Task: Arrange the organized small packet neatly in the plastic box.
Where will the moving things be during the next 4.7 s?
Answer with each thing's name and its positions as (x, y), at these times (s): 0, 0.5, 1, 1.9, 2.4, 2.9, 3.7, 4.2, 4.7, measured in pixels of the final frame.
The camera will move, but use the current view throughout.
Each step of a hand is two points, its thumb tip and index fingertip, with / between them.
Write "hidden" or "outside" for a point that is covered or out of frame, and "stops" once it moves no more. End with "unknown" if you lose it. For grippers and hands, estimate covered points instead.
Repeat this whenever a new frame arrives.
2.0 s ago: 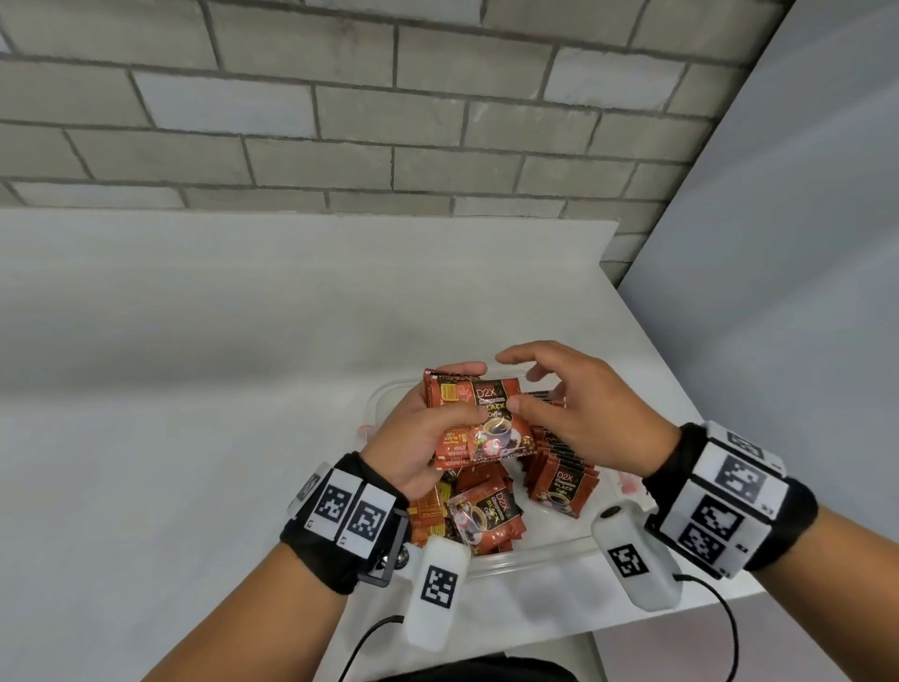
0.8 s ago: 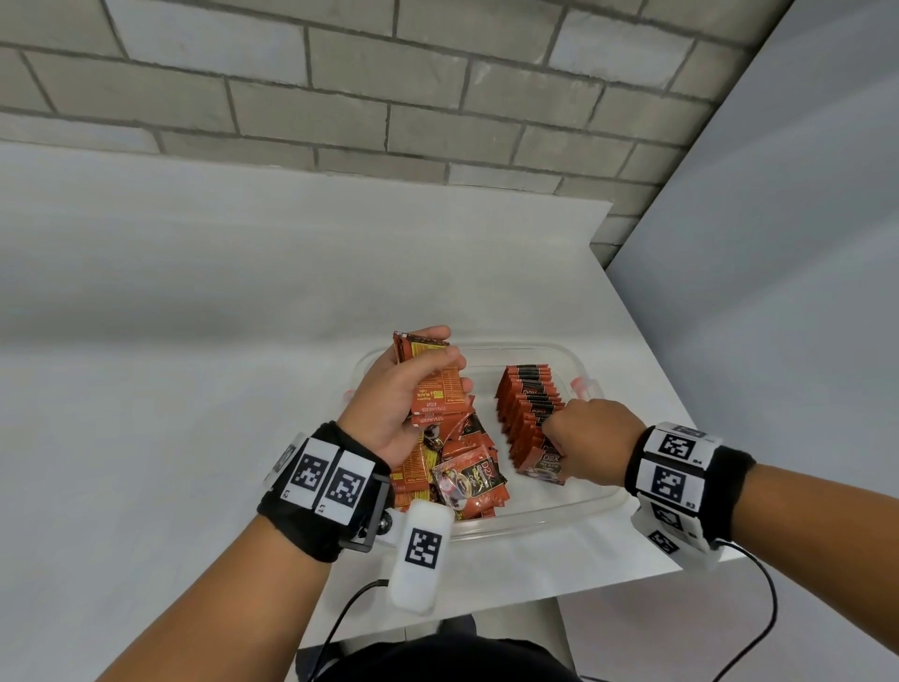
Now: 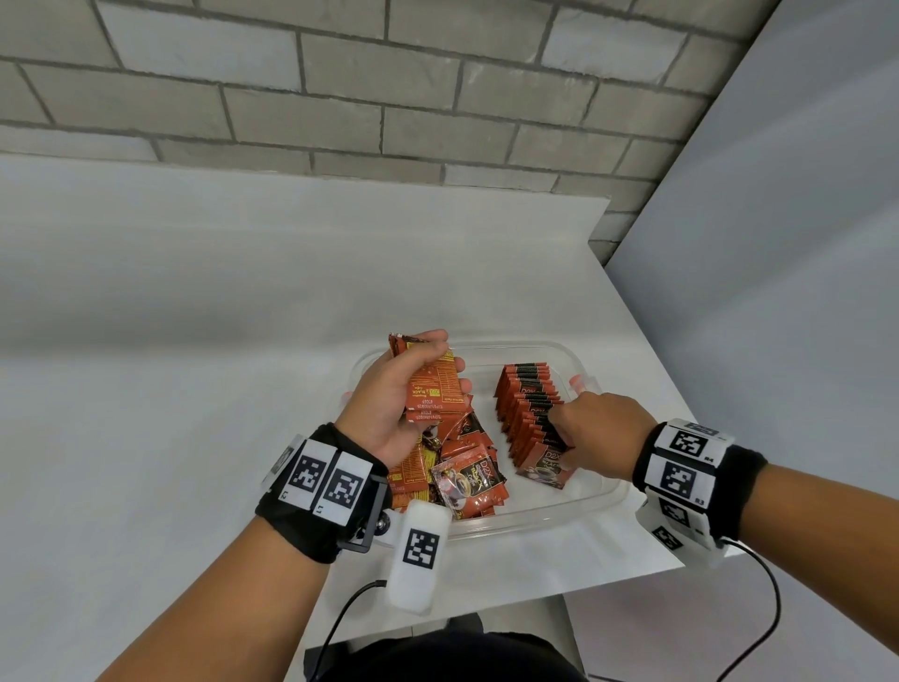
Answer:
stack of orange coffee packets: (433, 381) (446, 394) (445, 388) (442, 379) (449, 381) (449, 383) (452, 377) (438, 367) (439, 365)
orange coffee packet 2: hidden (481, 391) (482, 366) (552, 444) (550, 465) (549, 472) (555, 464) stops
orange coffee packet 3: hidden hidden hidden hidden hidden hidden (491, 388) (467, 370) (508, 385)
left hand: (446, 345)/(452, 330) (479, 378)/(487, 347) (482, 349)/(481, 334) (470, 358)/(474, 326) (477, 360)/(480, 331) (477, 361)/(481, 333) (491, 358)/(496, 345) (471, 359)/(474, 339) (468, 337)/(470, 322)
right hand: (559, 449)/(568, 432) (519, 381)/(521, 351) (492, 388)/(507, 375) (571, 444)/(574, 436) (563, 451)/(572, 447) (558, 459)/(562, 444) (494, 361)/(487, 319) (482, 384)/(471, 371) (519, 385)/(498, 354)

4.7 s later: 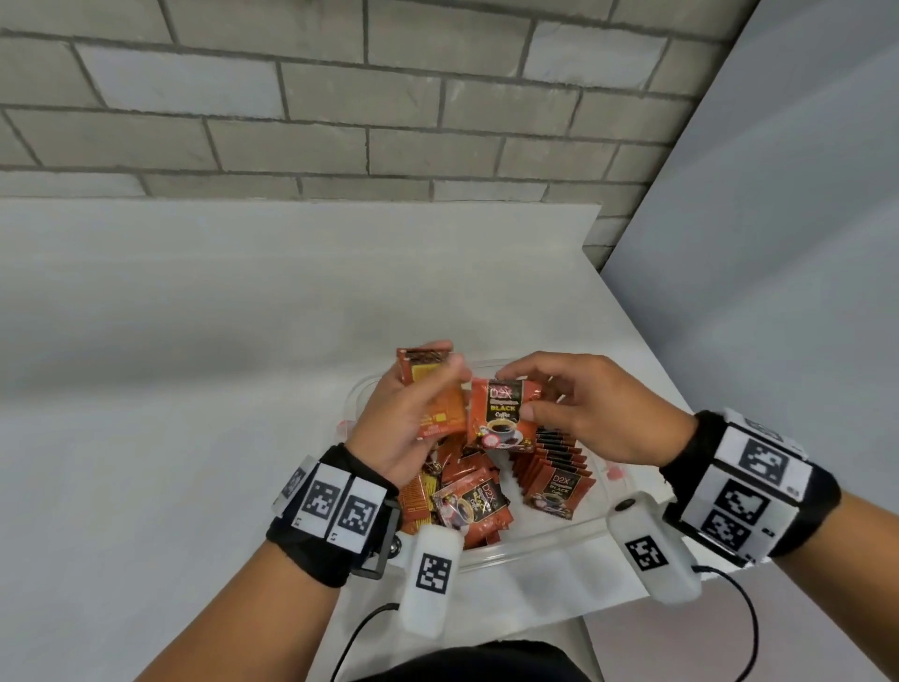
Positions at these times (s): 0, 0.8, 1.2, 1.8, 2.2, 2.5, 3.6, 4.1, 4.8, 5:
stack of orange coffee packets: (433, 392) (429, 395) (426, 395) (429, 397) (454, 403) (457, 404) (451, 403) (454, 407) stops
orange coffee packet 3: (503, 413) (557, 496) (553, 488) (554, 493) (560, 491) (560, 491) (560, 491) hidden hidden hidden
orange coffee packet 4: hidden hidden hidden hidden (477, 422) (501, 416) (526, 433) (554, 495) stops
left hand: (460, 363)/(463, 346) (453, 359)/(453, 352) (451, 363)/(453, 348) (452, 365)/(456, 352) (475, 394)/(483, 386) (494, 399)/(497, 375) (483, 392)/(481, 376) (481, 389)/(482, 380) (481, 390)/(484, 383) (474, 383)/(481, 383)
right hand: (516, 409)/(493, 377) (578, 488)/(592, 487) (570, 468)/(577, 470) (567, 471)/(564, 459) (552, 461)/(572, 444) (522, 382)/(506, 349) (546, 435)/(538, 420) (574, 477)/(574, 479) (567, 477)/(573, 473) (572, 476)/(578, 468)

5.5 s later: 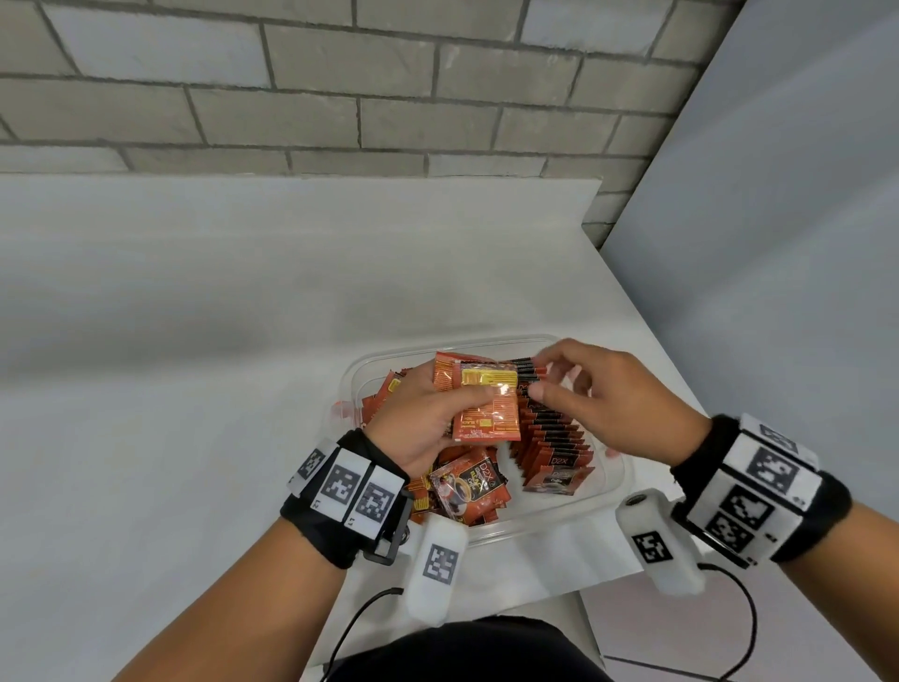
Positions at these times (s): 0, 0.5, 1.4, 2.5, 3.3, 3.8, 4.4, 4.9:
orange coffee packet 5: (487, 404) (487, 357) (554, 475) hidden hidden hidden hidden hidden
orange coffee packet 6: hidden hidden (460, 385) (518, 391) (553, 364) (573, 453) (552, 481) (549, 483)
left hand: (495, 390)/(498, 369) (487, 350)/(493, 353) (481, 358)/(485, 354) (529, 388)/(530, 367) (536, 378)/(531, 357) (526, 383)/(527, 395) (527, 382)/(517, 405) (533, 390)/(514, 413)
right hand: (528, 384)/(528, 365) (497, 402)/(506, 384) (571, 458)/(572, 455) (526, 384)/(527, 364) (567, 362)/(564, 337) (583, 418)/(545, 418) (552, 459)/(515, 466) (568, 465)/(568, 471)

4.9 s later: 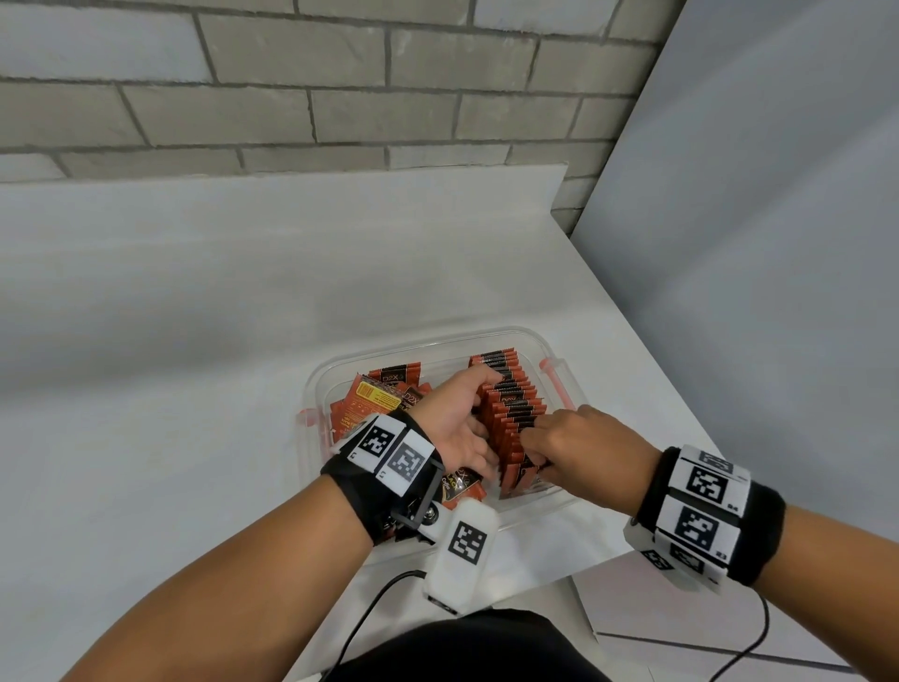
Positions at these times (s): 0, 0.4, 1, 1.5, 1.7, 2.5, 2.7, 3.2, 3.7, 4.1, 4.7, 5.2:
bunch of orange coffee packets: (375, 401) (375, 401) (375, 401) (375, 401) (375, 401) (375, 401) (357, 411) (347, 416) (389, 389) (392, 337) (428, 356) (414, 366)
left hand: (503, 384)/(488, 408) (508, 392)/(490, 408) (514, 399)/(502, 415) (519, 408)/(494, 420) (531, 410)/(508, 429) (294, 371)/(298, 365) (312, 399)/(312, 391) (309, 394)/(311, 391) (308, 396)/(305, 391) (352, 295)/(379, 303) (442, 346)/(461, 342) (427, 359)/(436, 309)
right hand: (542, 458)/(542, 463) (538, 463)/(538, 465) (542, 472)/(537, 459) (550, 476)/(547, 460) (550, 474)/(546, 459) (411, 402)/(425, 384) (379, 397)/(399, 389) (363, 426)/(370, 407) (400, 391)/(403, 370) (421, 340)/(406, 309) (434, 342)/(448, 291) (491, 323)/(495, 307)

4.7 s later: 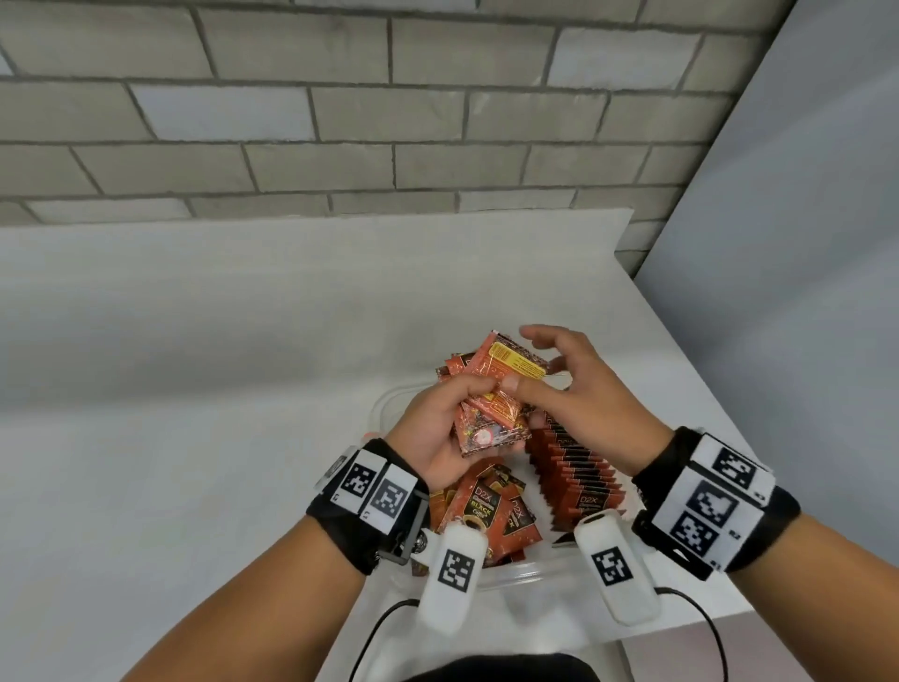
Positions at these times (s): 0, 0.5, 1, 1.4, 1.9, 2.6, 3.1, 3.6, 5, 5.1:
bunch of orange coffee packets: (493, 394) (479, 402) (496, 401) (506, 397) (518, 401) (518, 393) (495, 392) (499, 416) (504, 410) (508, 406)
left hand: (504, 384)/(522, 381) (489, 395)/(499, 348) (508, 412)/(499, 349) (498, 401)/(502, 360) (512, 391)/(525, 398) (505, 395)/(507, 367) (518, 384)/(533, 369) (523, 398)/(532, 392) (520, 402)/(531, 386) (520, 405)/(534, 387)
right hand: (497, 380)/(512, 332) (552, 364)/(557, 349) (536, 403)/(530, 366) (536, 394)/(535, 362) (542, 397)/(534, 357) (542, 388)/(531, 360) (492, 395)/(486, 358) (489, 467)/(468, 334) (479, 461)/(480, 350) (479, 445)/(489, 344)

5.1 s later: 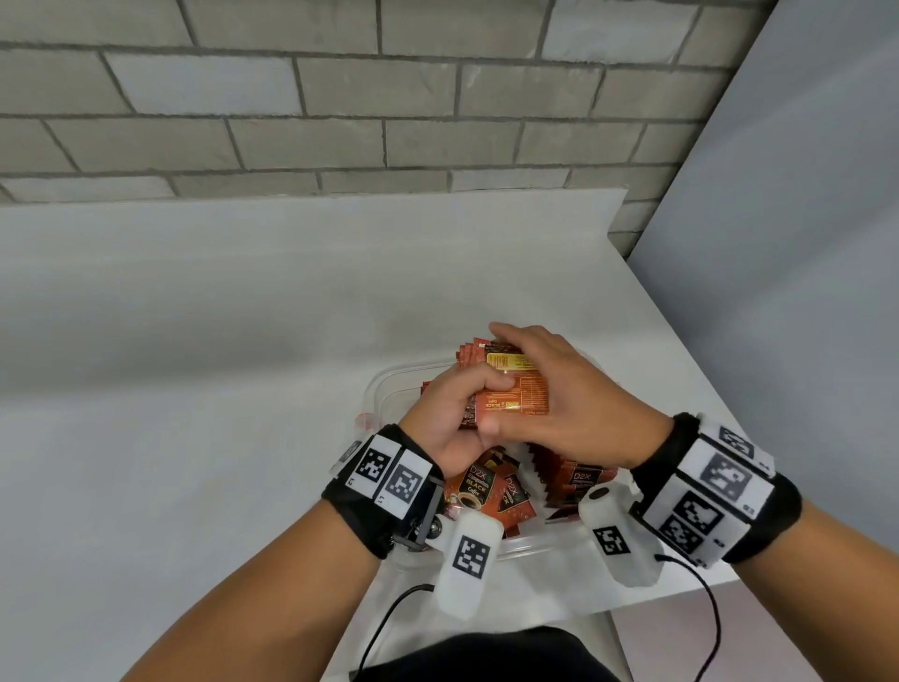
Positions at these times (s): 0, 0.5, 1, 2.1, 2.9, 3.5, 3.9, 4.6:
bunch of orange coffee packets: (503, 382) (491, 389) (503, 390) (486, 385) (500, 427) (526, 456) (526, 458) (519, 439)
orange coffee packet 7: (513, 384) (536, 336) (542, 389) (570, 496) (587, 513) stops
left hand: (515, 383)/(529, 365) (512, 347)/(533, 352) (536, 405)/(542, 371) (517, 374)/(523, 348) (521, 425)/(530, 415) (544, 454)/(555, 461) (542, 453)/(556, 453) (536, 437)/(543, 427)
right hand: (474, 422)/(483, 322) (558, 346)/(569, 341) (550, 371)/(543, 325) (606, 483)/(607, 500) (628, 427)/(616, 419) (595, 442)/(601, 415) (597, 444)/(601, 414) (589, 442)/(595, 413)

